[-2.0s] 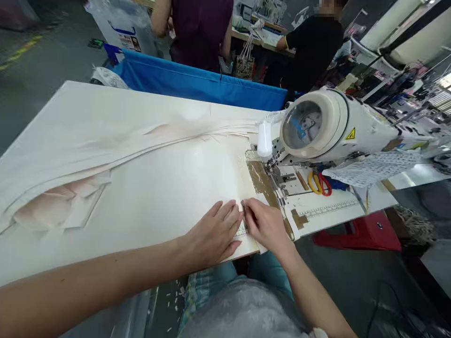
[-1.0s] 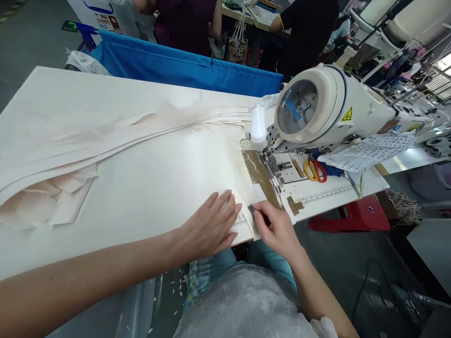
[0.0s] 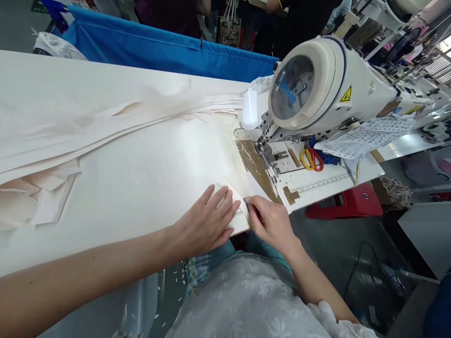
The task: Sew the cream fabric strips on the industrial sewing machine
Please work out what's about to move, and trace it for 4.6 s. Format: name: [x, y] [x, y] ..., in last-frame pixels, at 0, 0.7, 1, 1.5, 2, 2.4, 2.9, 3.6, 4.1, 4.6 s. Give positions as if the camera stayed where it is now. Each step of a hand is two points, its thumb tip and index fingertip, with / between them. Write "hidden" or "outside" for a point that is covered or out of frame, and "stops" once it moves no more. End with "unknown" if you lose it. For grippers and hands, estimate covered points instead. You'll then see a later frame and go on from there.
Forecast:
small dark metal scraper: [247, 202] [241, 192] [240, 192] [253, 205] [239, 188] [240, 191] [245, 194] [255, 197] [236, 183] [249, 194]
cream fabric strip: [240, 195] [234, 188] [234, 188] [238, 191] [229, 182] [229, 183] [231, 183] [226, 176] [222, 171] [225, 172]
left hand: [233, 227]/[237, 202] [233, 226]/[238, 203] [234, 226]/[239, 203] [235, 223]/[237, 201] [233, 227]/[236, 197] [233, 226]/[236, 196] [235, 228]/[241, 204] [229, 208]/[227, 187] [231, 221]/[234, 193] [232, 219]/[236, 195]
right hand: [252, 206]/[245, 205] [246, 194]/[238, 192] [244, 196]/[237, 194] [259, 209]/[254, 207] [244, 191]/[238, 190] [245, 194]/[239, 194] [249, 197]/[244, 197] [260, 202]/[255, 199] [239, 185]/[233, 184] [255, 196]/[250, 199]

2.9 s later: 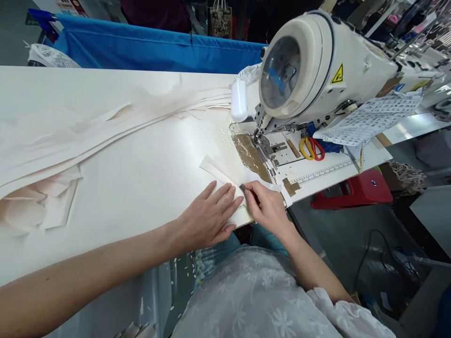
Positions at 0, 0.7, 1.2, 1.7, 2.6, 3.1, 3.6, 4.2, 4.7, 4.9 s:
small dark metal scraper: [243, 188] [253, 191] [233, 178] [247, 187] [244, 183] [230, 175] [244, 184] [240, 186] [246, 183] [230, 173]
cream fabric strip: [229, 178] [223, 172] [219, 167] [222, 168] [215, 162] [211, 159] [214, 162] [214, 163] [202, 158] [200, 157]
left hand: [235, 222]/[240, 198] [228, 203]/[225, 182] [231, 216]/[232, 188] [232, 214]/[234, 190] [231, 209]/[228, 184] [232, 217]/[234, 190] [232, 216]/[236, 191] [234, 218]/[239, 195] [228, 203]/[223, 182] [231, 214]/[230, 185]
right hand: [247, 190]/[243, 191] [258, 195]/[253, 193] [237, 180]/[231, 179] [252, 190]/[248, 192] [250, 187]/[246, 187] [235, 177]/[229, 177] [249, 188]/[244, 188] [245, 190]/[241, 193] [250, 187]/[245, 184] [237, 175]/[230, 173]

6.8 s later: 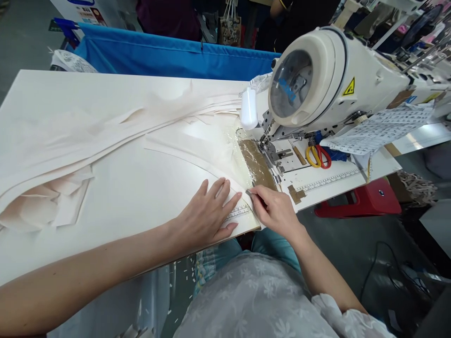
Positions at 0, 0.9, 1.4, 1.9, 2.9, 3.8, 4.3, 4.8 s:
small dark metal scraper: [249, 192] [252, 195] [247, 183] [234, 177] [239, 184] [241, 190] [255, 200] [242, 181]
cream fabric strip: [210, 163] [214, 166] [201, 155] [200, 155] [202, 157] [202, 158] [203, 161] [200, 159]
left hand: [235, 221]/[240, 193] [243, 226]/[246, 200] [235, 214]/[232, 188] [236, 224]/[235, 191] [237, 229]/[241, 197] [234, 240]/[241, 201] [237, 235]/[239, 196] [232, 228]/[234, 189]
right hand: [253, 195]/[248, 195] [257, 199]/[251, 200] [252, 188]/[246, 185] [238, 181]/[233, 181] [244, 188]/[238, 188] [247, 193]/[241, 193] [261, 205]/[256, 204] [246, 185]/[241, 183]

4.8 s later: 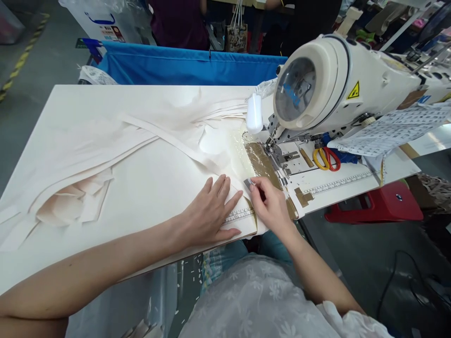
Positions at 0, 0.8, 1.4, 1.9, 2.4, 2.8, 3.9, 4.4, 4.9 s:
small dark metal scraper: [248, 183] [246, 185] [241, 181] [254, 189] [248, 188] [264, 198] [260, 192] [252, 193] [259, 195]
cream fabric strip: [208, 161] [208, 162] [208, 162] [213, 164] [213, 164] [215, 168] [217, 165] [218, 166] [213, 167]
left hand: [239, 229]/[240, 191] [239, 230]/[240, 192] [244, 233]/[246, 198] [243, 232]/[248, 199] [246, 234]/[250, 203] [246, 228]/[247, 198] [248, 232]/[252, 202] stops
right hand: [252, 187]/[247, 185] [250, 187]/[246, 189] [245, 183]/[240, 184] [260, 192]/[256, 193] [252, 191]/[247, 191] [269, 201]/[265, 203] [267, 195]/[263, 198] [258, 197]/[252, 198] [266, 199]/[261, 200]

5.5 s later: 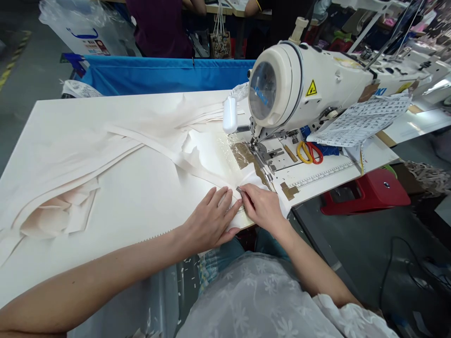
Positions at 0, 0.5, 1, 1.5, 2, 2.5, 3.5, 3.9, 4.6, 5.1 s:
small dark metal scraper: [239, 190] [244, 192] [240, 190] [246, 191] [246, 195] [251, 196] [248, 195] [244, 193] [252, 199] [259, 208]
left hand: [238, 227]/[239, 200] [239, 227]/[242, 201] [240, 227]/[242, 201] [239, 226]/[245, 205] [239, 226]/[245, 206] [236, 220]/[235, 197] [237, 227]/[242, 201] [238, 228]/[244, 204] [240, 230]/[248, 208] [243, 231]/[250, 209]
right hand: [244, 193]/[239, 193] [250, 194]/[245, 195] [245, 194]/[241, 197] [251, 194]/[246, 194] [252, 200]/[247, 202] [256, 199]/[251, 198] [254, 198]/[250, 199] [249, 197]/[244, 196] [258, 203]/[253, 203] [263, 213]/[258, 216]

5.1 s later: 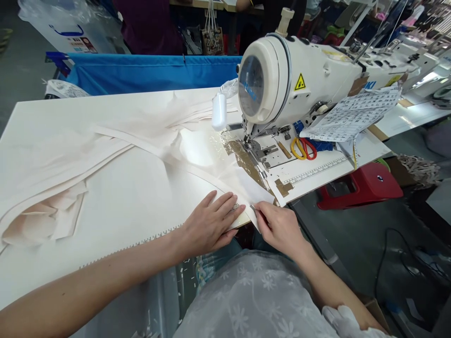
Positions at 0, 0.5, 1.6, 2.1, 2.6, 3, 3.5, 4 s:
small dark metal scraper: [253, 206] [240, 191] [243, 194] [254, 203] [247, 198] [256, 206] [251, 202] [258, 205]
cream fabric strip: [197, 171] [188, 163] [194, 165] [195, 166] [196, 167] stops
left hand: [237, 229]/[244, 207] [233, 219]/[236, 197] [236, 223]/[241, 203] [235, 222]/[241, 203] [234, 223]/[243, 205] stops
right hand: [257, 210]/[253, 213] [244, 192]/[240, 193] [248, 197]/[244, 198] [259, 206]/[255, 209] [251, 201]/[247, 202] [261, 209]/[257, 211] [256, 205]/[251, 206] [263, 208]/[259, 211]

